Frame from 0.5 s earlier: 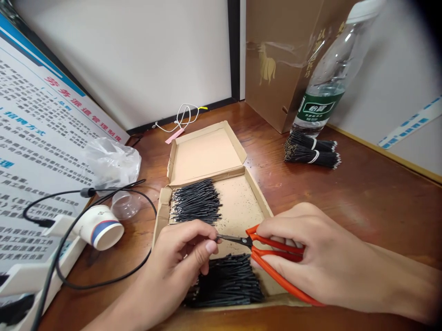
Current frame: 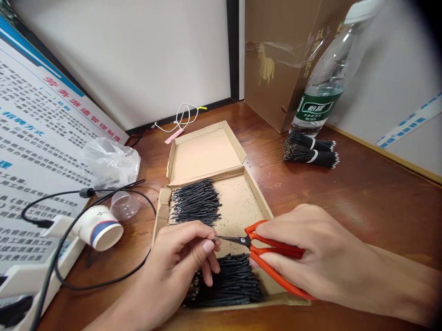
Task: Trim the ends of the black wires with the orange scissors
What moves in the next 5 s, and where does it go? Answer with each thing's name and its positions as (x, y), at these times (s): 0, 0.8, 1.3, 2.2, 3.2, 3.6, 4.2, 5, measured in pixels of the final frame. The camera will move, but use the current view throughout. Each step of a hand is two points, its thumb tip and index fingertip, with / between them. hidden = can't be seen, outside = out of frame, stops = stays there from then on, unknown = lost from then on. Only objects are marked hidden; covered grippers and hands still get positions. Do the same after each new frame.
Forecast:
orange-handled scissors: (264, 249) (266, 252) (267, 254) (265, 257) (264, 254) (266, 256) (266, 258) (265, 228)
left hand: (216, 239)/(219, 255) (214, 241)/(222, 257) (215, 240)/(219, 256) (215, 244)/(214, 252) (211, 242)/(217, 248) (210, 246)/(219, 250) (210, 248)/(222, 252) (217, 247)/(220, 247)
right hand: (261, 244)/(280, 266) (259, 246)/(283, 271) (261, 251)/(276, 272) (262, 252)/(281, 275) (263, 249)/(280, 275) (267, 252)/(274, 270) (264, 252)/(278, 273) (261, 221)/(262, 232)

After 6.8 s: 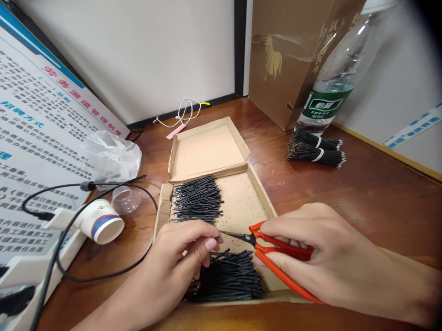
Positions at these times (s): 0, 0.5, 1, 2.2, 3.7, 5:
orange-handled scissors: (269, 248) (268, 248) (264, 226) (270, 251) (270, 251) (271, 230)
left hand: (212, 240)/(218, 257) (210, 238)/(218, 255) (197, 206)/(200, 208) (215, 237)/(218, 252) (220, 239)/(214, 251) (194, 202)/(197, 205)
right hand: (264, 245)/(289, 269) (263, 242)/(291, 268) (262, 219)/(259, 226) (263, 245)/(294, 269) (265, 246)/(291, 272) (259, 225)/(263, 232)

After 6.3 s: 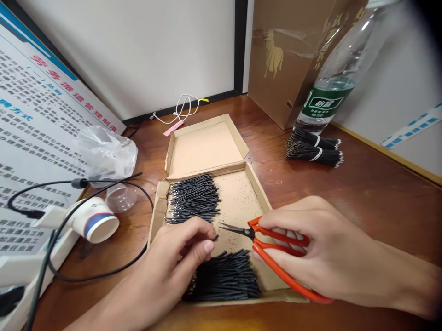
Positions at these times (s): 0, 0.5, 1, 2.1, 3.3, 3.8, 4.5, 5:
orange-handled scissors: (268, 244) (267, 253) (268, 255) (267, 255) (270, 255) (268, 255) (269, 241) (270, 234)
short black wire: (214, 239) (215, 242) (215, 242) (213, 238) (213, 243) (214, 243) (203, 238) (205, 222)
left hand: (211, 240)/(212, 250) (208, 242)/(213, 261) (209, 241)/(216, 260) (209, 240)/(218, 258) (212, 240)/(218, 260) (213, 242)/(216, 260) (207, 231)/(209, 245) (199, 223)/(204, 227)
right hand: (260, 242)/(281, 257) (261, 249)/(294, 273) (259, 251)/(291, 275) (261, 251)/(270, 265) (266, 252)/(278, 268) (265, 249)/(294, 277) (259, 237)/(269, 253) (261, 232)/(295, 255)

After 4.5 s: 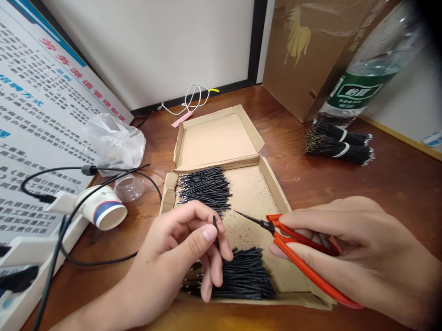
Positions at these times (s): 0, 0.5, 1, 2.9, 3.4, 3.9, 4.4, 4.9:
orange-handled scissors: (288, 239) (288, 232) (291, 209) hidden (289, 250) (287, 252) stops
short black wire: (216, 232) (216, 215) hidden hidden hidden hidden hidden hidden
left hand: (221, 225)/(223, 239) (210, 216)/(215, 220) (246, 255)/(250, 264) (236, 232)/(230, 240) (233, 231)/(233, 243) (233, 231)/(234, 246) (233, 231)/(235, 250) (231, 230)/(236, 250)
right hand: (277, 234)/(286, 252) (279, 229)/(319, 256) (278, 211)/(307, 232) unknown

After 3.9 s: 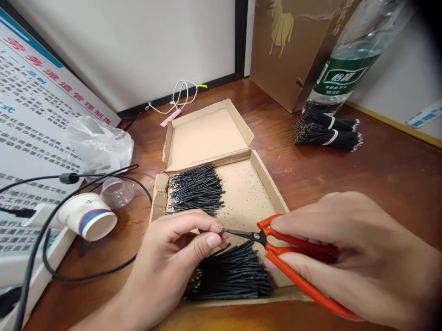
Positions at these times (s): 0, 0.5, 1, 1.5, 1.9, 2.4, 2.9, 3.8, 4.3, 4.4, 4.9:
right hand: (273, 246)/(313, 267) (276, 248)/(319, 270) (274, 248)/(317, 270) (275, 246)/(297, 265) (276, 244)/(316, 271) (274, 248)/(316, 269) (276, 249)/(315, 272) (278, 246)/(313, 272) (276, 251)/(314, 273) (277, 252)/(317, 275) (274, 250)/(310, 271)

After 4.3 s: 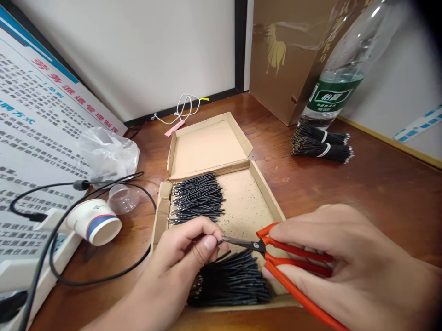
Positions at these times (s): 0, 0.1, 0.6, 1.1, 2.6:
left hand: (221, 234)/(222, 257) (222, 234)/(223, 257) (222, 233)/(223, 256) (221, 235)/(220, 260) (232, 242)/(227, 258)
right hand: (275, 257)/(309, 278) (276, 258)/(311, 280) (273, 256)/(306, 277) (274, 257)/(303, 278) (274, 259)/(295, 277)

